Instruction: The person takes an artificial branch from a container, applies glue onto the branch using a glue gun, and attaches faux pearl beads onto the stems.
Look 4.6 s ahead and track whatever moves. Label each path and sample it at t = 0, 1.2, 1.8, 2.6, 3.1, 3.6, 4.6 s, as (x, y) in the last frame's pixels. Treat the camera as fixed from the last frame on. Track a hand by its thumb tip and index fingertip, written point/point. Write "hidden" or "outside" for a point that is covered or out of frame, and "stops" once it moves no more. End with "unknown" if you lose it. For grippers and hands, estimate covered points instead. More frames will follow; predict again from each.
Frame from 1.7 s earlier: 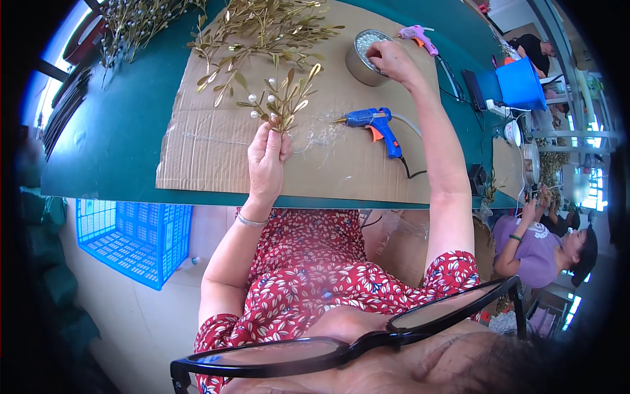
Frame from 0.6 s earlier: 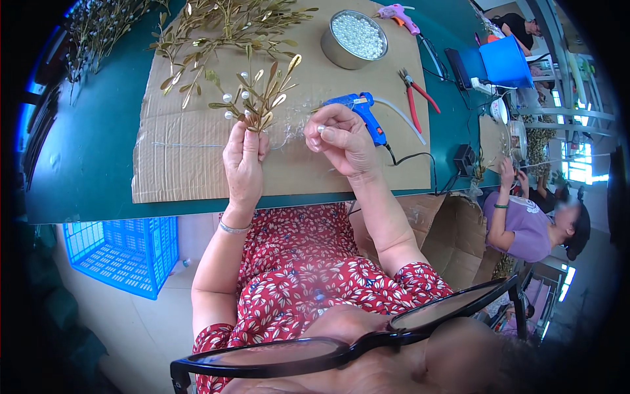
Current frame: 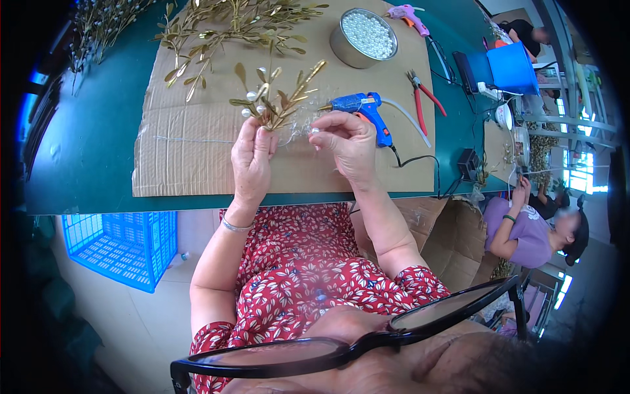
gold artificial leafy branch: (274, 102) (295, 112) (296, 109) (270, 97) (260, 95) (280, 99) (276, 109)
blue hot glue gun: (362, 104) (362, 104) (362, 104) (362, 104) (358, 103) (397, 144) (387, 72)
white faux pearl bead: (315, 131) (303, 133) (298, 132) (275, 123) (254, 122) (268, 128) (258, 136)
left hand: (264, 128)/(273, 118) (276, 131)/(279, 120) (278, 133)/(275, 117) (260, 126)/(269, 117) (251, 126)/(261, 117) (263, 127)/(272, 119) (258, 134)/(261, 128)
right hand: (312, 140)/(315, 126) (299, 143)/(304, 129) (297, 140)/(301, 127) (330, 130)/(337, 115) (368, 125)/(374, 116) (389, 181)/(378, 154) (331, 102)/(348, 79)

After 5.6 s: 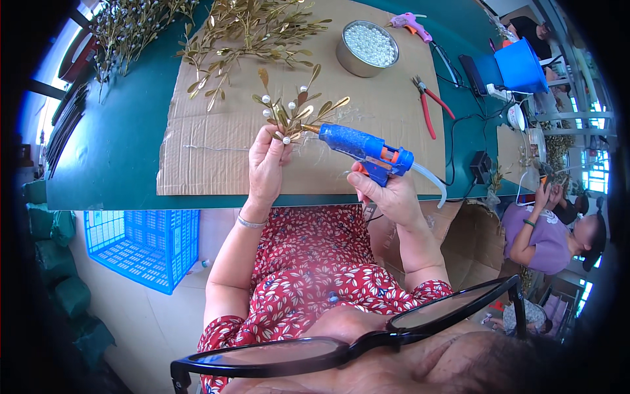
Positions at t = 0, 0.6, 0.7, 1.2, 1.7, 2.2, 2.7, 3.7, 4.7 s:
gold artificial leafy branch: (293, 114) (299, 115) (300, 115) (304, 115) (307, 114) (306, 115) (304, 115) (259, 107) (279, 110)
blue hot glue gun: (367, 150) (365, 144) (367, 144) (369, 141) (372, 139) (370, 138) (372, 138) (386, 117) (363, 121)
white faux pearl bead: (286, 140) (292, 141) (293, 141) (296, 142) (298, 141) (299, 141) (297, 141) (252, 130) (273, 134)
left hand: (279, 137)/(283, 131) (283, 136)/(287, 132) (283, 136)/(289, 131) (284, 135)/(290, 132) (285, 134)/(292, 131) (285, 134)/(293, 130) (284, 135)/(290, 132) (256, 133)/(261, 127) (267, 134)/(272, 126)
right hand: (352, 176)/(354, 166) (354, 167)/(359, 163) (356, 167)/(360, 163) (359, 167)/(363, 157) (363, 163)/(368, 159) (362, 163)/(365, 157) (363, 164)/(366, 160) (395, 132)/(391, 123) (366, 48)/(368, 44)

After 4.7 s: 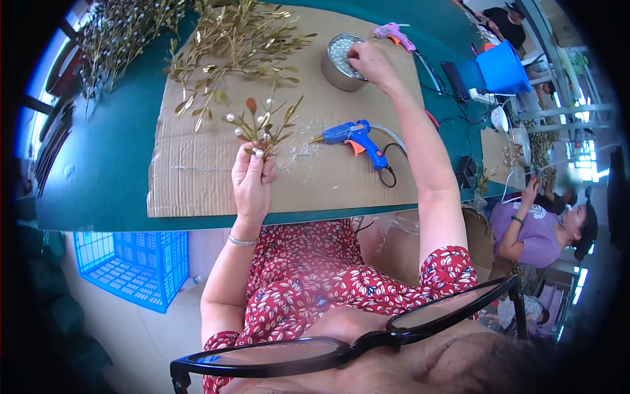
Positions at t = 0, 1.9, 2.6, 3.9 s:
gold artificial leafy branch: (264, 128) hidden (281, 131) (297, 135)
white faux pearl bead: (259, 153) hidden (277, 158) (298, 158)
right hand: (348, 60)/(350, 57) (342, 127)/(339, 113) (335, 123)/(331, 108) (315, 144)/(306, 130)

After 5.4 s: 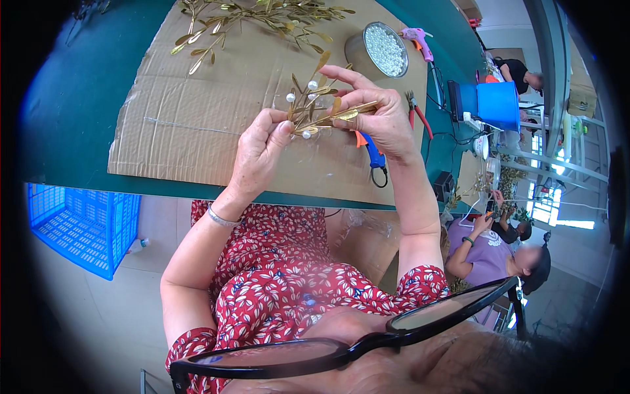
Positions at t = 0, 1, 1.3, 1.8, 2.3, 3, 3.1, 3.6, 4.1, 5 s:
gold artificial leafy branch: (315, 110) (315, 110) (315, 111) (313, 111) (312, 110) (289, 94) (282, 92) (285, 88) (285, 100) (288, 105)
blue hot glue gun: (368, 136) (368, 136) (368, 136) (368, 136) (368, 136) (368, 136) (370, 126) (427, 134) (413, 159) (408, 155)
white faux pearl bead: (306, 134) (306, 135) (305, 135) (305, 134) (290, 128) (270, 120) (266, 118) (284, 114) (281, 131) (284, 133)
right hand: (339, 122)/(333, 109) (339, 127)/(335, 107) (339, 126)/(334, 113) (335, 125)/(333, 113) (330, 127)/(332, 113) (383, 131)/(386, 122) (371, 135)/(374, 129) (389, 148)/(382, 135) (372, 177)/(364, 163) (373, 173)/(371, 158)

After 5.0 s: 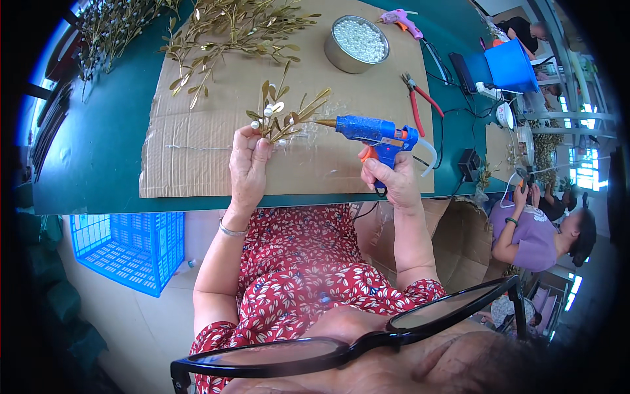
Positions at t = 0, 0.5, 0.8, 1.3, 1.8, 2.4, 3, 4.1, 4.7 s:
gold artificial leafy branch: (279, 116) (280, 116) (276, 115) (260, 106) (259, 114) (260, 106) (264, 111) (282, 119) (285, 121)
blue hot glue gun: (379, 133) (380, 127) (382, 123) (362, 108) stops
white faux pearl bead: (282, 142) (282, 141) (280, 141) (264, 134) (264, 142) (265, 131) (268, 138) (283, 145) (286, 146)
white faux pearl bead: hidden hidden hidden hidden hidden hidden (358, 101) (325, 123) (324, 125)
left hand: (264, 140)/(262, 126) (264, 139)/(263, 127) (261, 138)/(260, 127) (252, 134)/(254, 126) (251, 141)/(253, 131) (252, 133)/(255, 125) (253, 138)/(255, 130) (264, 143)/(262, 130) (266, 144)/(264, 131)
right hand: (370, 162)/(366, 147) (374, 156)/(371, 141) (383, 152)/(384, 127) (370, 127)/(374, 119) (377, 95)/(382, 91) (358, 42)/(358, 37) (364, 104)/(358, 96) (324, 130)/(327, 118) (324, 132)/(328, 120)

